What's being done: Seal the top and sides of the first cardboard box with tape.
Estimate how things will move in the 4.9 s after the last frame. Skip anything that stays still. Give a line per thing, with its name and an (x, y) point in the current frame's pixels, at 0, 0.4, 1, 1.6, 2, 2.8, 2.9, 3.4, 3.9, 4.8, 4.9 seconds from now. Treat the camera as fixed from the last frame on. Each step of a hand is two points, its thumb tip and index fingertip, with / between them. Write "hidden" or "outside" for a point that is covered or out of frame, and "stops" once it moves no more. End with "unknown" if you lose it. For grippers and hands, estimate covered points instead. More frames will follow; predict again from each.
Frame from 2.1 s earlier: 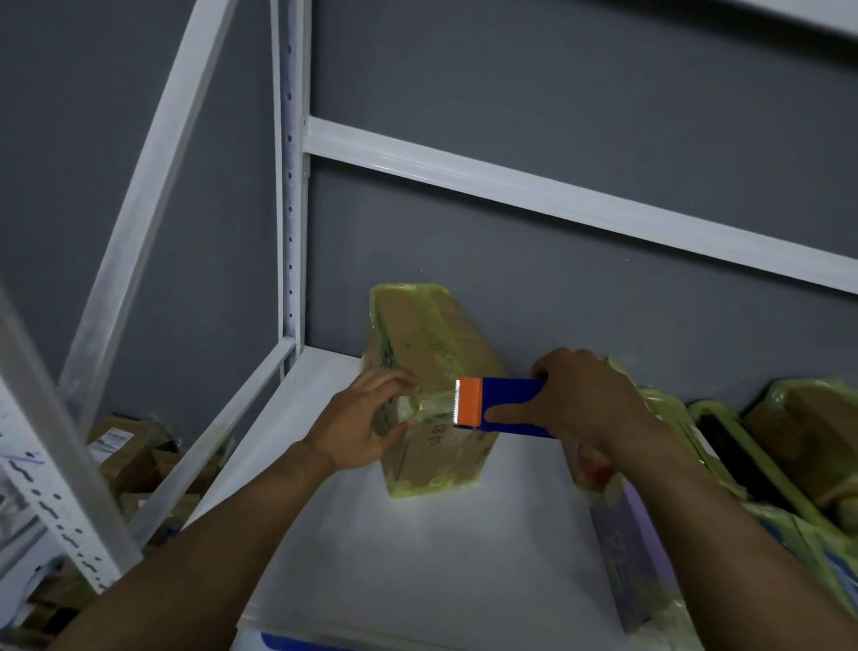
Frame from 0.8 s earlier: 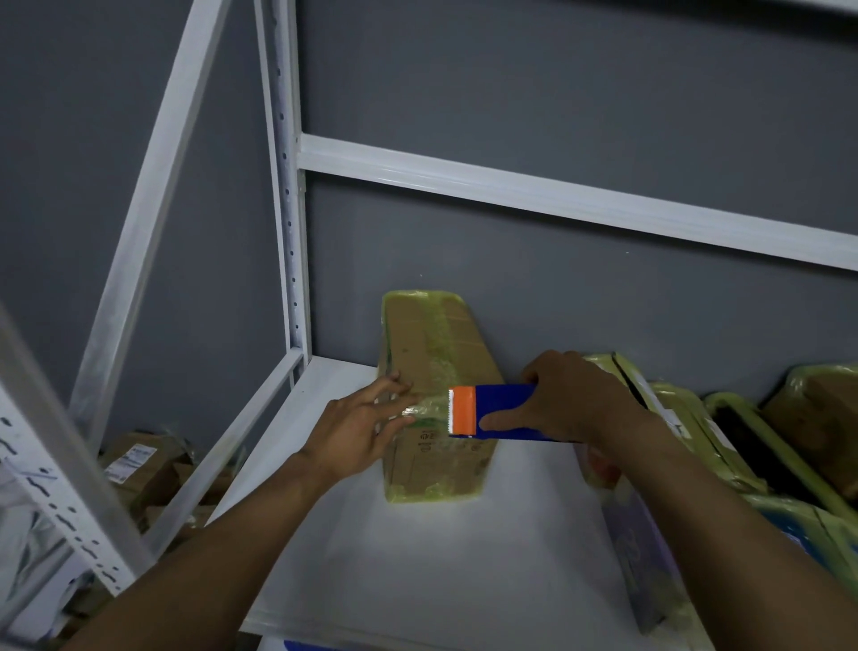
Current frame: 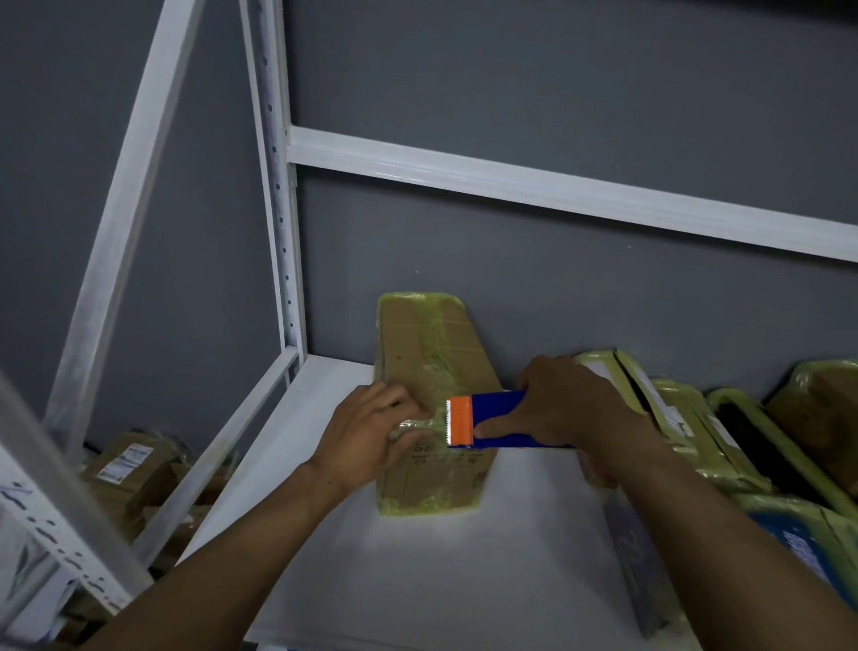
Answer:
blue and orange tape dispenser: (504, 420) (508, 427) (512, 438) (529, 440) (533, 443) (535, 452) (535, 450) (526, 458) (529, 464) (550, 484) (552, 486)
left hand: (428, 433)/(421, 417) (420, 428)/(411, 422) (420, 443)/(435, 420) (424, 431)/(425, 422) (430, 450)/(449, 422) (428, 438)/(446, 422) (428, 448)/(446, 425) (440, 448)/(445, 433) (425, 434)/(443, 425) (429, 439)/(422, 428) (429, 440)/(424, 428)
right hand: (472, 432)/(523, 407) (482, 436)/(524, 408) (480, 445)/(533, 424) (506, 449)/(552, 424) (500, 452)/(549, 433) (507, 459)/(553, 428) (505, 458)/(550, 428) (494, 461)/(539, 446) (501, 465)/(543, 451) (528, 489)/(575, 498) (530, 488)/(577, 497)

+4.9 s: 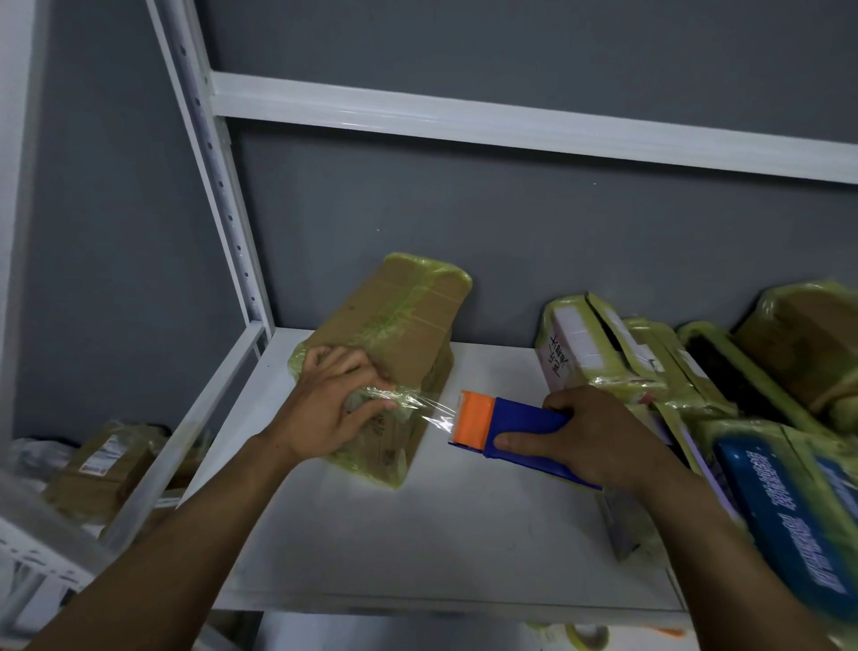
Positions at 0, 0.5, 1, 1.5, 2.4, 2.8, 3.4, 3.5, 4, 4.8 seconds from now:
brown cardboard box with yellow tape and green print: (385, 366) (390, 365) (391, 365) (393, 362) (380, 351) (393, 356) (361, 358) (384, 356) (422, 360) (422, 363)
blue and orange tape dispenser: (519, 432) (531, 445) (490, 433) (469, 421) (495, 403) (488, 391) (515, 398) (515, 401) (473, 415) (457, 475)
left hand: (394, 400)/(390, 389) (413, 410)/(389, 391) (425, 408)/(409, 371) (424, 410)/(416, 376) (374, 408)/(384, 359) (311, 363)/(341, 344) (463, 378)/(437, 357) (462, 390)/(443, 350) (378, 395)/(380, 350) (388, 444)/(404, 451)
right hand: (496, 437)/(545, 440) (510, 447)/(552, 451) (464, 432)/(511, 431) (436, 424)/(488, 421) (483, 396)/(523, 426) (476, 381)/(512, 415) (505, 386)/(538, 423) (504, 388)/(540, 424) (463, 409)/(500, 437) (450, 478)/(471, 480)

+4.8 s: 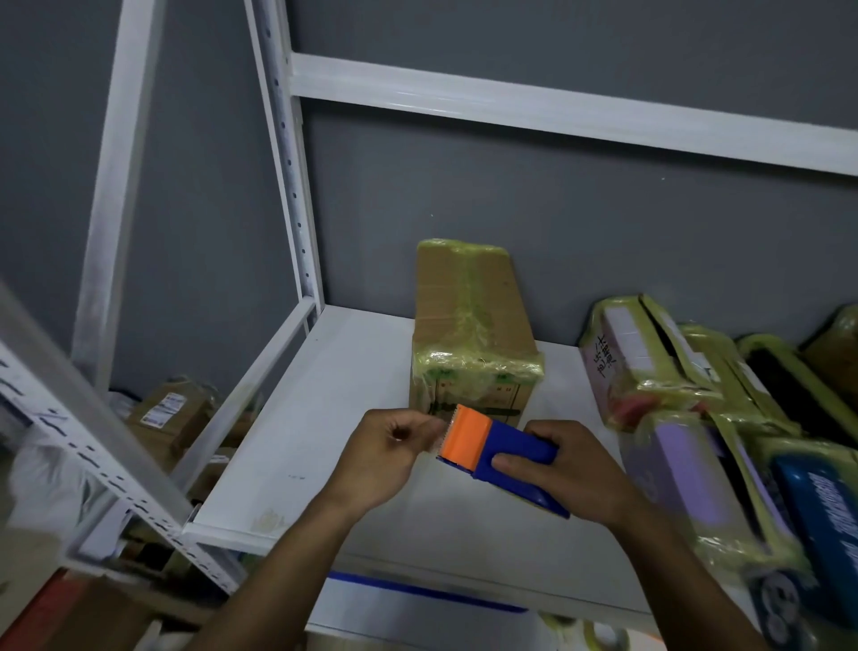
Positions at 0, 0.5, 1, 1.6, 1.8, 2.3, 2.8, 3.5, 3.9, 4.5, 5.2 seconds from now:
blue and orange tape dispenser: (501, 455) (509, 442) (515, 422) (504, 369) (507, 365) (514, 359) (522, 355) (537, 361) (547, 380) (537, 386) (548, 388)
left hand: (434, 420)/(448, 428) (400, 397)/(410, 410) (342, 366)/(356, 374) (361, 363)/(369, 361) (373, 367)/(379, 364) (411, 368)/(410, 350) (439, 367)/(426, 331) (440, 363)/(439, 345) (437, 400)/(449, 370) (436, 403)/(443, 365) (435, 383)/(447, 368)
right hand: (494, 458)/(516, 461) (495, 443)/(529, 451) (508, 422)/(558, 433) (480, 374)/(553, 368) (477, 369)/(538, 356) (483, 363)/(541, 355) (492, 358)/(548, 352) (511, 369)/(565, 357) (518, 394)/(573, 373) (506, 395)/(562, 373) (525, 395)/(577, 381)

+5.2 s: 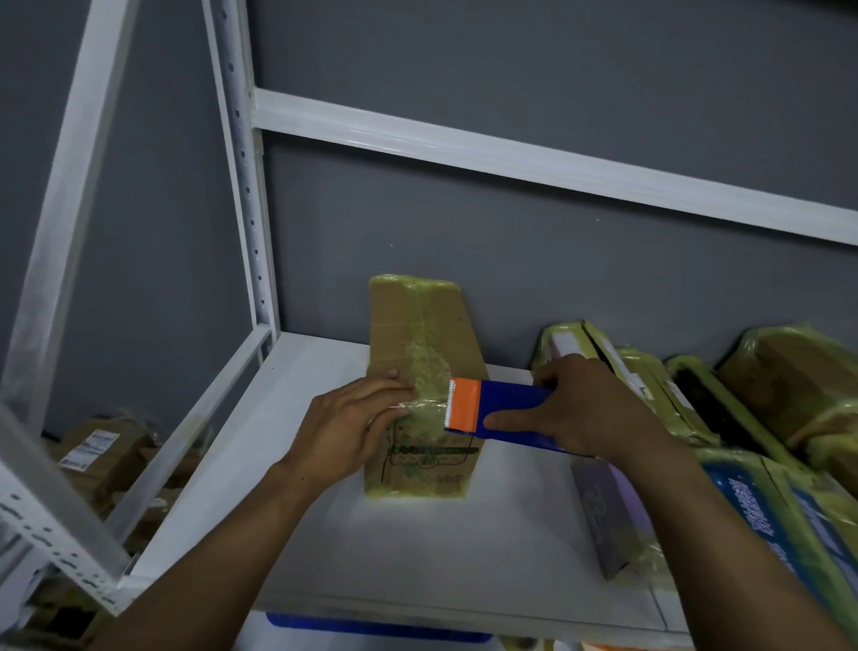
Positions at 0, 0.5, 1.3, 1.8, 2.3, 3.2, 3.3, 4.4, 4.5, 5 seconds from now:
brown cardboard box with yellow tape and green print: (424, 385) (422, 383) (411, 378) (411, 377) (408, 377) (404, 376) (402, 377) (408, 377) (413, 379) (418, 380)
blue and orange tape dispenser: (507, 411) (500, 412) (514, 405) (512, 407) (502, 414) (494, 421) (493, 421) (519, 442) (523, 447) (529, 455)
left hand: (400, 410)/(411, 394) (428, 423)/(427, 395) (400, 400)/(422, 378) (434, 403)/(437, 384) (419, 402)/(428, 389) (417, 408)/(420, 396) (409, 399)/(412, 391) (407, 403)/(416, 389) (410, 404)/(418, 390) (444, 421)/(407, 407)
right hand: (486, 418)/(532, 403) (474, 413)/(521, 400) (489, 407)/(533, 391) (485, 407)/(531, 402) (475, 415)/(520, 414) (466, 419)/(513, 425) (470, 420)/(517, 424) (494, 442)/(539, 450) (502, 448)/(544, 456) (505, 456)/(549, 462)

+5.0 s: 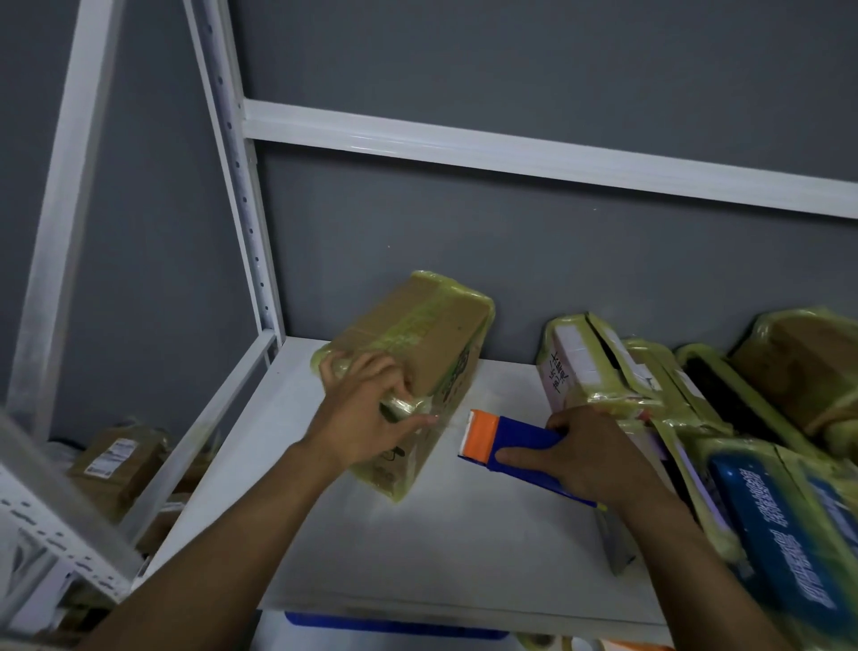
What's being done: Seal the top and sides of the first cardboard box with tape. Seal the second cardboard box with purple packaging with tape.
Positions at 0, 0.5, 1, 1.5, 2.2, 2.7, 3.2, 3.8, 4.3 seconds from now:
brown cardboard box with yellow tape and green print: (405, 378) (405, 375) (404, 376) (403, 375) (385, 373) (361, 377) (304, 349) (289, 330) (286, 338)
blue and orange tape dispenser: (523, 450) (490, 440) (473, 435) (464, 430) (484, 421) (466, 424) (430, 403) (445, 424) (687, 481)
left hand: (436, 419)/(400, 406) (434, 410)/(413, 367) (430, 404)/(414, 370) (426, 415)/(415, 364) (410, 409)/(415, 390) (393, 419)/(390, 382) (319, 370)/(322, 342) (317, 394)/(314, 327) (588, 498)/(585, 459)
right hand: (498, 451)/(545, 457) (463, 436)/(513, 443) (446, 434)/(494, 437) (442, 433)/(493, 436) (473, 414)/(508, 442) (468, 403)/(472, 441) (434, 384)/(433, 411) (454, 408)/(446, 445) (700, 453)/(693, 512)

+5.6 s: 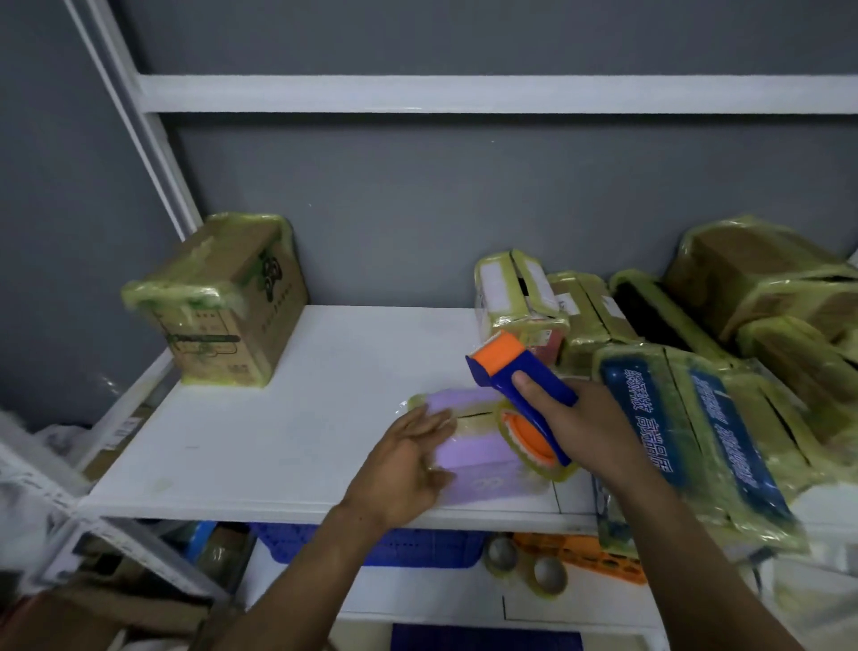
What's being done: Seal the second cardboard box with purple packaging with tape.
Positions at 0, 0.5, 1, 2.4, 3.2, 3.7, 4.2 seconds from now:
blue and orange tape dispenser: (527, 399) (484, 396) (467, 397) (479, 410) (460, 421) (456, 422) (445, 422)
small purple box with yellow tape: (479, 447) (472, 462) (468, 465) stops
left hand: (454, 469)/(450, 418) (438, 488)/(423, 427) (391, 424)/(415, 416) (358, 405)/(366, 410) (373, 455)/(383, 457) (385, 448)/(384, 436) (406, 465)/(398, 436)
right hand: (520, 373)/(544, 421) (465, 368)/(493, 403) (444, 378)/(487, 408) (455, 403)/(496, 409) (415, 424)/(475, 397) (422, 391)/(443, 377) (423, 366)/(455, 395)

